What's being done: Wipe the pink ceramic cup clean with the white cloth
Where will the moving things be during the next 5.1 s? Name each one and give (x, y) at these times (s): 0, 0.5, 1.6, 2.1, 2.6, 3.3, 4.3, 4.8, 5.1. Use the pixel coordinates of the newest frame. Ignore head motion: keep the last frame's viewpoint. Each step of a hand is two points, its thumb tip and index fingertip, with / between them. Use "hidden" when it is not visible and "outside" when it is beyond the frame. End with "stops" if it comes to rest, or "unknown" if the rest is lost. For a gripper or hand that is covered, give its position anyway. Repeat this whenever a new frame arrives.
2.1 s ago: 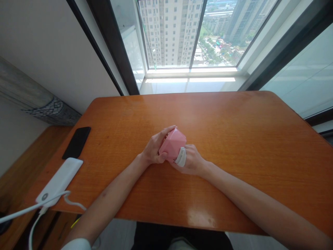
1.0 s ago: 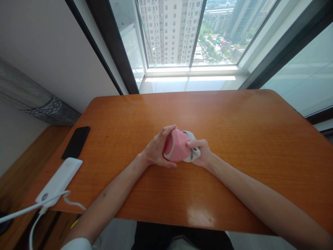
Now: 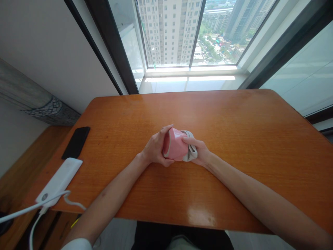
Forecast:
white cloth: (191, 148) (190, 148) (189, 148) (188, 147) (188, 147) (187, 149) (183, 156) (184, 154) (186, 150)
left hand: (175, 166)/(171, 126) (175, 166)/(172, 126) (174, 165)/(171, 126) (173, 166)/(170, 126) (172, 166)/(170, 126) (171, 167)/(171, 127) (168, 167)/(172, 127) (170, 164)/(172, 127) (170, 163)/(171, 125)
right hand: (181, 139)/(175, 136) (181, 137)/(176, 136) (178, 144)/(176, 138) (175, 151)/(175, 147) (172, 158)/(176, 153) (171, 162)/(177, 159) (167, 165)/(177, 161) (168, 160)/(175, 160) (168, 161)/(175, 157)

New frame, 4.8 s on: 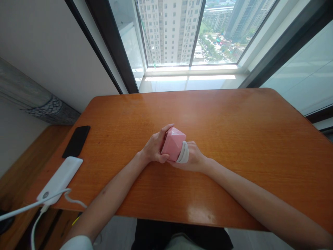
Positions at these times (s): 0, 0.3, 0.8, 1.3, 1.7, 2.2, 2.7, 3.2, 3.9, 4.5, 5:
white cloth: (184, 153) (185, 148) (189, 144) (194, 147) (192, 147) (191, 148) (190, 148) (190, 148) (189, 145) (188, 146) (187, 149)
left hand: (170, 162)/(172, 125) (170, 161)/(171, 123) (173, 169)/(172, 124) (176, 171)/(174, 125) (176, 166)/(174, 126) (175, 165)/(174, 126) stops
right hand: (167, 158)/(175, 158) (167, 159)/(175, 155) (178, 157)/(170, 139) (185, 140)/(175, 142) (184, 137)/(176, 140) (184, 133)/(174, 139) (186, 130)/(175, 138) (187, 130)/(173, 140) (181, 143)/(177, 143) (175, 154)/(180, 157) (172, 160)/(176, 160)

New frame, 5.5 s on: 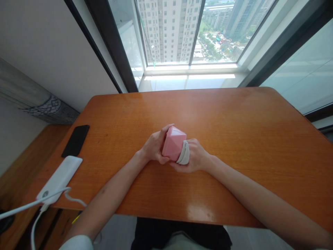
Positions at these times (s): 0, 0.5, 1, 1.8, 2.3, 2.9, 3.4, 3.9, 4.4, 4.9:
pink faceted ceramic cup: (174, 142) (174, 143) (174, 142) (179, 137) (178, 141) (175, 140) stops
white cloth: (184, 153) (183, 154) (183, 153) (195, 143) (192, 143) (190, 142) (189, 140) (188, 139) (187, 140) (185, 144)
left hand: (172, 164)/(172, 125) (169, 163)/(172, 125) (169, 161)/(172, 124) (177, 160)/(172, 121) (176, 159)/(175, 123) stops
right hand: (170, 161)/(178, 159) (166, 161)/(176, 157) (165, 159)/(174, 157) (191, 129)/(183, 132) (186, 131)/(181, 134) (185, 138)/(176, 133) (182, 143)/(174, 135) (176, 154)/(171, 134) (170, 159)/(170, 136) (166, 163)/(172, 149)

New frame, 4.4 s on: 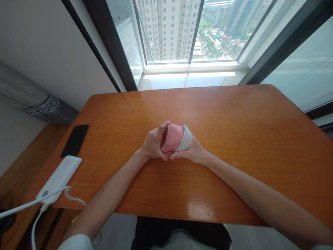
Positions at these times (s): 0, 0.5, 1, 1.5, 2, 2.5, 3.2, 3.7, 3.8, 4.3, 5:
white cloth: (186, 139) (184, 143) (183, 147) (179, 150) (184, 146) (191, 136) (193, 141) (192, 141) (192, 141) (190, 141) (189, 144)
left hand: (175, 158)/(170, 122) (174, 157)/(171, 123) (172, 158)/(172, 124) (169, 150)/(174, 128) (168, 152)/(175, 127) (175, 156)/(169, 118) (176, 164)/(173, 121) (178, 161)/(175, 122) (178, 161)/(175, 122) (178, 160)/(173, 125) (176, 158)/(171, 129)
right hand: (169, 158)/(169, 135) (165, 161)/(171, 148) (164, 160)/(173, 154) (166, 156)/(172, 157) (166, 152)/(171, 151) (180, 146)/(176, 127) (185, 130)/(181, 130) (185, 130)/(182, 130) (186, 130)/(182, 130) (184, 129)/(179, 133) (183, 130)/(179, 144)

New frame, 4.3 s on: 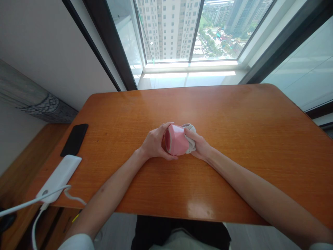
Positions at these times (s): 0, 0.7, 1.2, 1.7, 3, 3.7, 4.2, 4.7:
white cloth: (190, 140) (189, 143) (189, 142) (189, 141) (187, 145) (184, 153) (190, 143) (193, 143)
left hand: (178, 159)/(173, 124) (176, 157)/(171, 128) (175, 156)/(172, 128) (174, 157)/(171, 128) (173, 157)/(174, 130) (167, 155)/(176, 130) (167, 151)/(174, 120) (176, 162)/(176, 121)
right hand: (184, 128)/(179, 132) (183, 130)/(179, 143) (184, 146)/(182, 141) (178, 150)/(179, 142) (178, 153)/(181, 156) (173, 160)/(176, 160) (171, 152)/(171, 145) (185, 126)/(180, 131)

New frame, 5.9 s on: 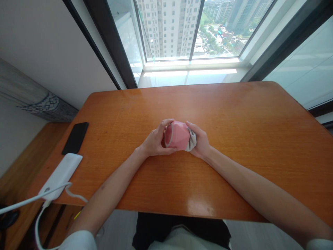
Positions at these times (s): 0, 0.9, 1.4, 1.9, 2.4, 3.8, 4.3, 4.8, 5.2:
white cloth: (192, 140) (189, 141) (189, 139) (187, 141) (184, 147) (196, 141) stops
left hand: (177, 152)/(173, 120) (174, 151)/(172, 120) (172, 150)/(172, 120) (173, 151)/(173, 120) (170, 150)/(174, 121) (175, 161)/(175, 119) (176, 162)/(176, 119) (178, 163)/(178, 120) (179, 161)/(177, 120)
right hand: (185, 121)/(176, 130) (184, 127)/(170, 132) (176, 142)/(171, 131) (169, 155)/(168, 142) (168, 152)/(172, 149) (187, 128)/(181, 132) (187, 127)/(182, 131) (185, 128)/(179, 131) (184, 127)/(179, 131)

